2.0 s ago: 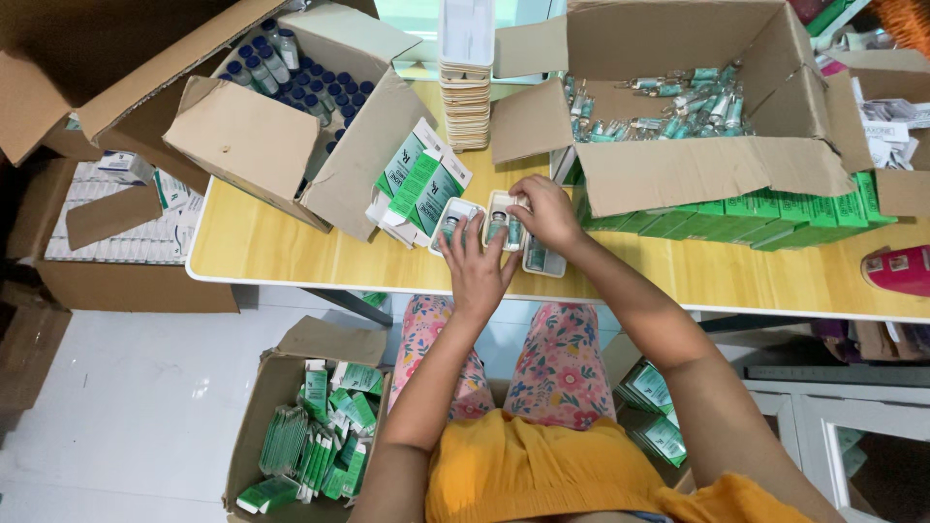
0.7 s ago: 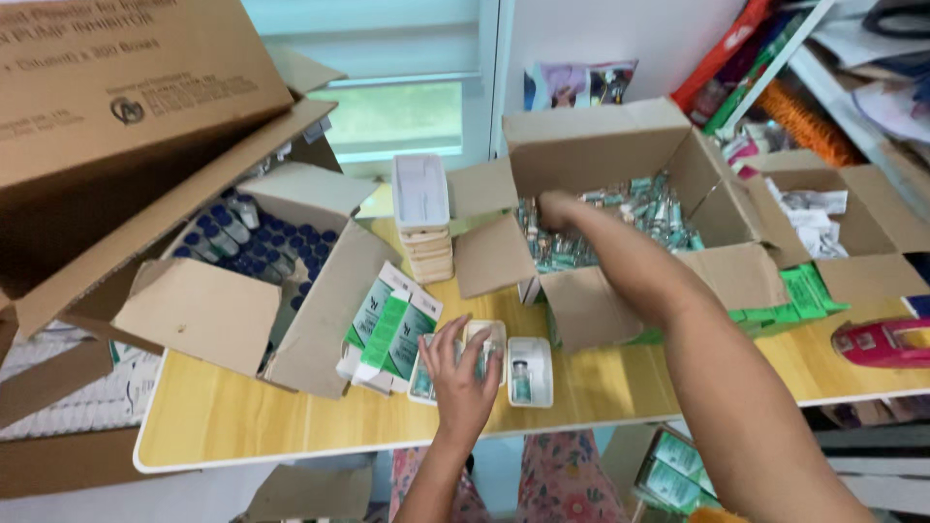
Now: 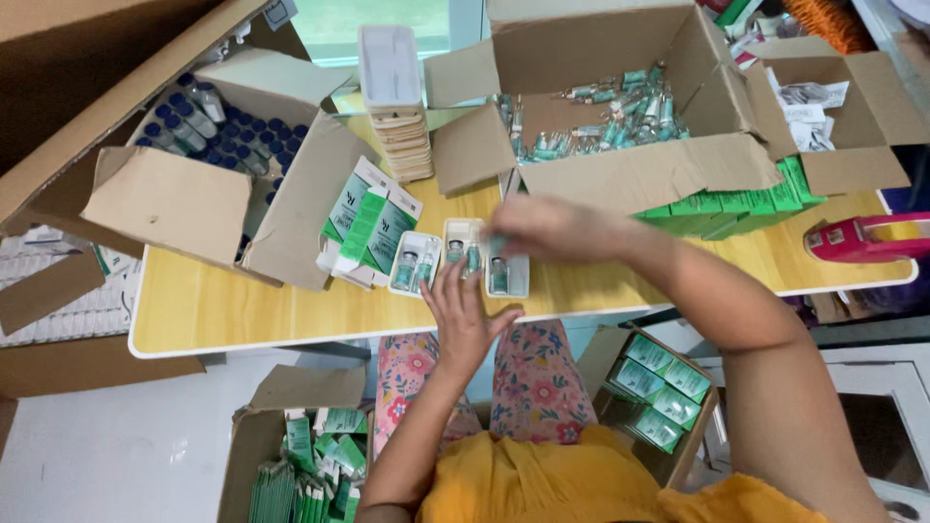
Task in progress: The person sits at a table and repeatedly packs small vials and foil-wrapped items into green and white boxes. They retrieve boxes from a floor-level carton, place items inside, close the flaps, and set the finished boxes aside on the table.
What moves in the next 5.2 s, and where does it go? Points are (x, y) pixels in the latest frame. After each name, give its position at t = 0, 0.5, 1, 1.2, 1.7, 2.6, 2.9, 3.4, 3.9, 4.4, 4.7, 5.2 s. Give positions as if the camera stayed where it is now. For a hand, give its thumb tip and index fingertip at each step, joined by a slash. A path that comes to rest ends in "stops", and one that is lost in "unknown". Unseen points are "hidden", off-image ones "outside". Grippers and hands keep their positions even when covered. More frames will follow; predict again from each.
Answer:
folded white leaflet: hidden hidden hidden hidden hidden (866, 115) (864, 144) (816, 154) (491, 192) (411, 251) (423, 263) (426, 267)
folded white leaflet: hidden hidden hidden hidden hidden hidden hidden hidden (612, 204) (487, 268) (495, 265) (486, 277)
glass ampoule with teal label: (494, 241) (521, 273) hidden hidden hidden (517, 298) stops
left hand: (523, 313)/(481, 271) (530, 312)/(496, 263) (517, 315)/(480, 264) (515, 317)/(475, 266) (572, 320)/(567, 282) (756, 293)/(769, 253) (837, 177)/(828, 123) (800, 176)/(796, 132) (478, 192)/(476, 161) (415, 261)/(409, 234) (429, 268)/(417, 251) (475, 274)/(479, 249)
right hand: (512, 245)/(494, 226) (524, 290)/(512, 284) (521, 302)/(510, 296) (522, 304)/(510, 299) (763, 190)/(767, 171) (829, 128)/(849, 120) (846, 156)/(855, 143) (802, 185)/(790, 153) (633, 217)/(629, 188) (494, 277)/(494, 258) (503, 268)/(497, 256) (504, 269)/(495, 269)

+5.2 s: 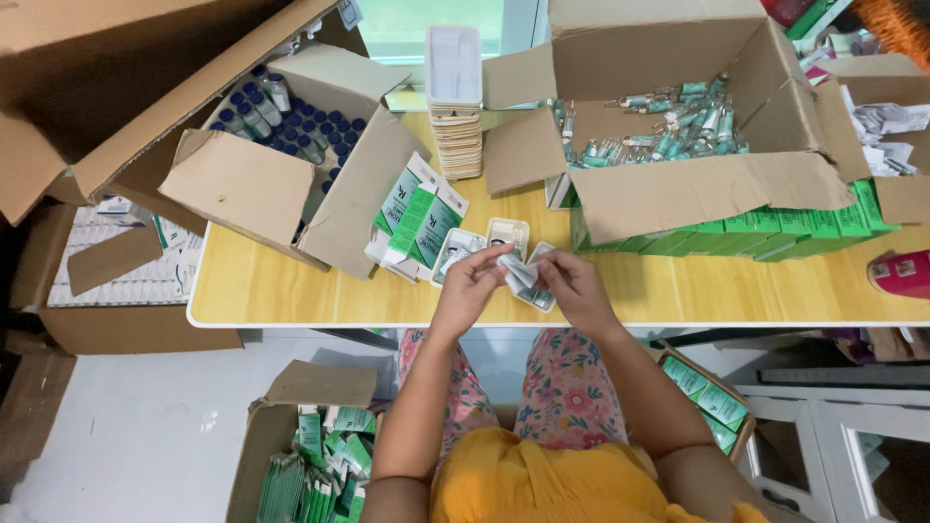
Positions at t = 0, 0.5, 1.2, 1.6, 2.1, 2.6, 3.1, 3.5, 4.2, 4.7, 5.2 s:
green and white medicine carton: (424, 227) (424, 227) (424, 227) (424, 227) (424, 227) (424, 227) (424, 227) (424, 227) (428, 219) (433, 275) (443, 268)
folded white leaflet: (517, 272) (526, 269) (501, 247) (502, 251) (502, 256) (502, 256) (502, 256) (502, 256) (502, 256) hidden hidden
folded white leaflet: hidden hidden hidden hidden (863, 121) (861, 89) (553, 282) (539, 278) stops
left hand: (507, 269)/(512, 245) (509, 263)/(511, 256) (459, 232)/(450, 212) (542, 252)/(537, 223) (608, 252)/(610, 225) (590, 234)/(589, 213) (487, 255)/(478, 240) (425, 272)/(414, 258) (433, 246)/(407, 208) (414, 283)/(415, 252) (406, 300)/(385, 247)
right hand: (536, 265)/(527, 264) (535, 266)/(533, 257) (492, 274)/(498, 251) (728, 195)/(738, 190) (875, 124)/(872, 110) (868, 98)/(878, 96) (553, 292)/(552, 282) (534, 298)/(537, 284) (483, 288)/(483, 278) (457, 258)/(449, 212) (458, 254)/(471, 216)

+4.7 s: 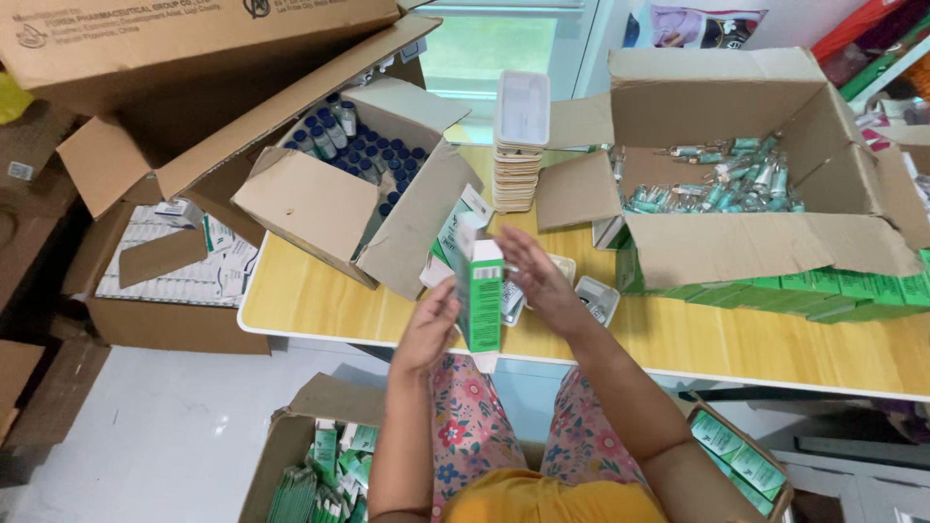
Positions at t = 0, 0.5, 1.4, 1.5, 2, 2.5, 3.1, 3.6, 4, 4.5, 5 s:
white plastic tray with vials: (511, 298) (511, 298) (511, 298) (511, 298) (511, 298) (511, 298) (511, 298) (499, 282) (510, 278) (509, 281) (499, 295)
green and white medicine carton: (480, 295) (497, 288) (513, 332) (512, 332) (502, 328) (476, 302) (468, 346) (434, 325) (439, 322) (456, 313) (461, 315)
folded white leaflet: (511, 299) (511, 299) (511, 299) (511, 299) (511, 299) (511, 299) (511, 299) (502, 284) (514, 274) (517, 280) (500, 296)
left hand: (460, 301)/(461, 271) (461, 317)/(442, 265) (501, 338)/(463, 283) (502, 339)/(465, 285) (488, 327)/(478, 299) (468, 326)/(416, 290) (477, 381)/(485, 355) (450, 355)/(475, 339) (460, 346)/(485, 332) (480, 338)/(508, 325) (484, 338)/(514, 329)
right hand: (511, 280)/(505, 236) (511, 277)/(527, 241) (536, 300)/(536, 291) (536, 302)/(536, 294) (529, 328)/(510, 295) (516, 311)/(504, 290) (526, 323)/(507, 290) (504, 300)/(507, 251) (508, 285)/(518, 247) (511, 282)/(525, 254) (489, 311)/(497, 273)

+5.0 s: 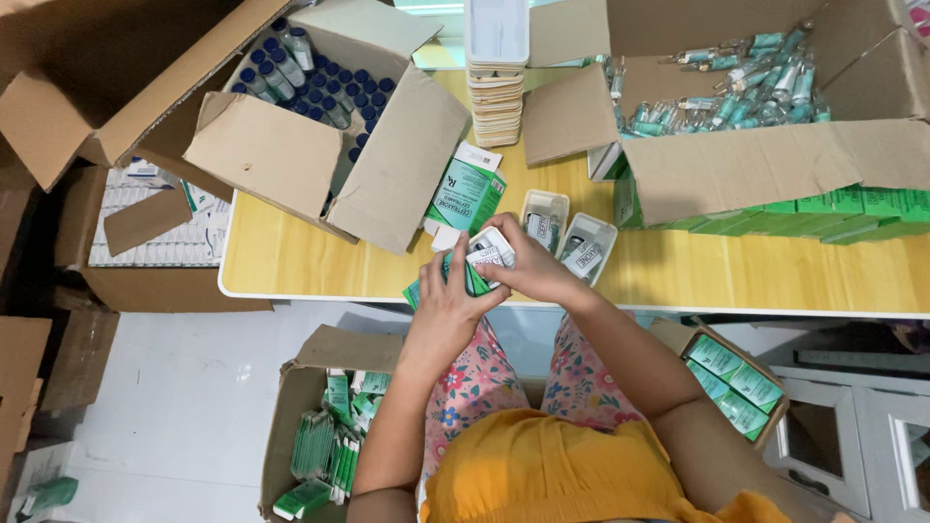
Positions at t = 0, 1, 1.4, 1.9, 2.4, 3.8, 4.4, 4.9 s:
green and white medicine carton: (448, 279) (481, 262) (485, 259) (489, 258) (486, 254) (924, 256) stops
folded white leaflet: (583, 256) (583, 256) (583, 256) (583, 256) (583, 256) (583, 256) (588, 261) (603, 257)
left hand: (475, 300)/(507, 289) (509, 282)/(474, 259) (499, 274)/(472, 246) (505, 268)/(443, 242) (485, 266)/(443, 243) (540, 275)/(498, 234) (524, 287)/(491, 246) (522, 266)/(496, 233)
right hand: (481, 270)/(487, 228) (499, 255)/(496, 240) (498, 252)/(497, 238) (489, 271)/(493, 256) (479, 288)/(477, 265) (739, 284)/(767, 272) (589, 254)/(600, 239) (673, 244)/(684, 235)

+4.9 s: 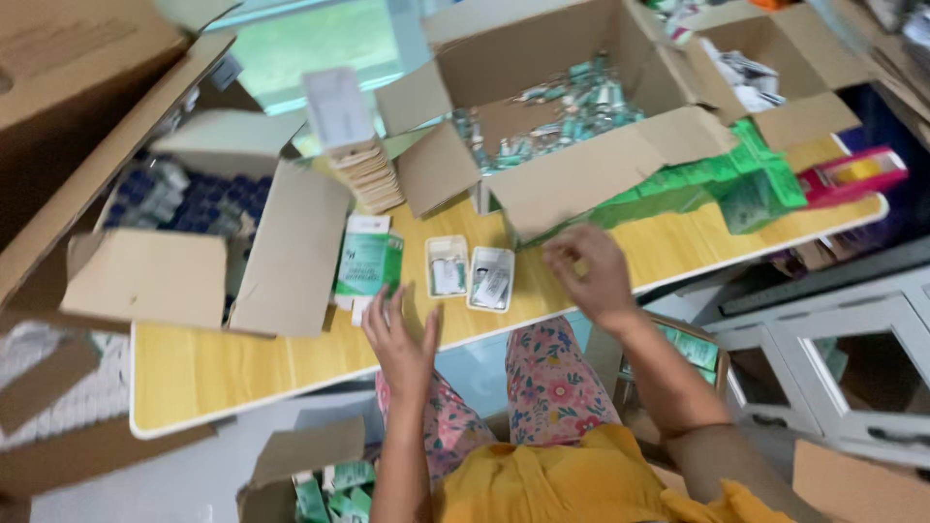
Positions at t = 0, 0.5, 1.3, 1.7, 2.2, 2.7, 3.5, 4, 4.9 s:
green and white medicine carton: (366, 264) (355, 271) (365, 330) (365, 330) (356, 331) (357, 334) (337, 319) (385, 336) (383, 328)
folded white leaflet: (491, 285) (475, 295) (463, 306) (463, 306) (463, 306) (463, 306) (463, 306) (463, 306) (475, 295)
left hand: (431, 314)/(397, 291) (385, 301)/(340, 271) (405, 331)/(322, 314) (403, 330)/(339, 321) (400, 327)/(327, 322) (393, 328)/(325, 327) (378, 319)/(305, 312) (373, 378)/(333, 341) (402, 364)/(408, 346)
right hand: (544, 256)/(549, 247) (475, 317)/(474, 307) (390, 327)/(386, 305) (386, 308)/(383, 296) (382, 342)/(367, 324) (381, 328)/(373, 311) (383, 364)/(365, 304) (411, 330)/(395, 330) (483, 296)/(503, 265)

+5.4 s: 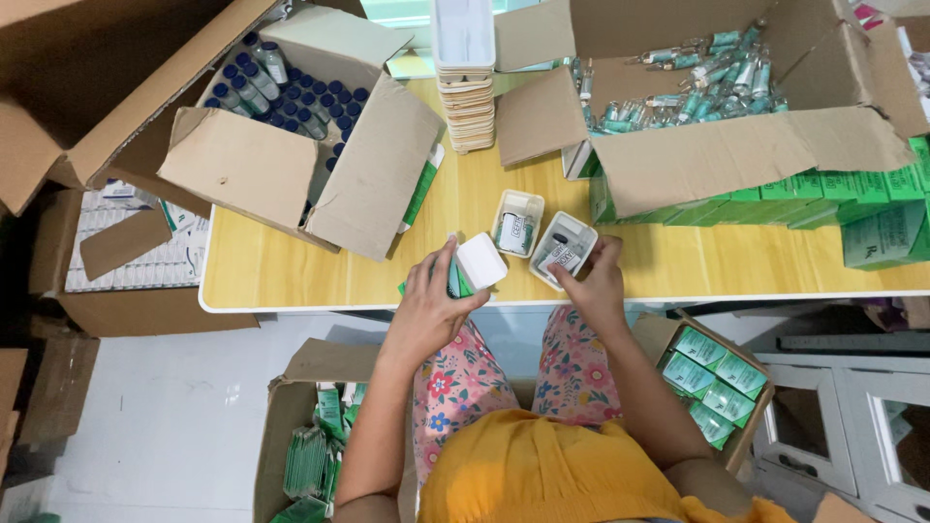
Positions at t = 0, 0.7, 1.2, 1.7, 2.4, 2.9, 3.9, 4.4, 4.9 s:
white plastic tray with vials: (562, 250) (497, 255) hidden hidden hidden hidden hidden hidden hidden
green and white medicine carton: (465, 270) (441, 283) (458, 270) (460, 278) (453, 278) (729, 248) (876, 237) stops
folded white leaflet: (561, 257) (491, 264) hidden hidden hidden hidden hidden hidden hidden
left hand: (469, 307)/(488, 293) (468, 304)/(499, 299) (475, 300)/(483, 284) (488, 290)/(433, 260) (487, 286)/(423, 270) (531, 295)/(471, 250) (528, 262)/(489, 224) (455, 235)/(429, 201) (476, 237)/(440, 205)
right hand: (549, 265)/(592, 236) (486, 275)/(523, 243) (524, 260)/(524, 252) (481, 274)/(480, 256) (462, 308)/(457, 285) (733, 269)/(765, 247) (650, 257)/(663, 247) (542, 264)/(545, 251) (542, 268)/(545, 255)

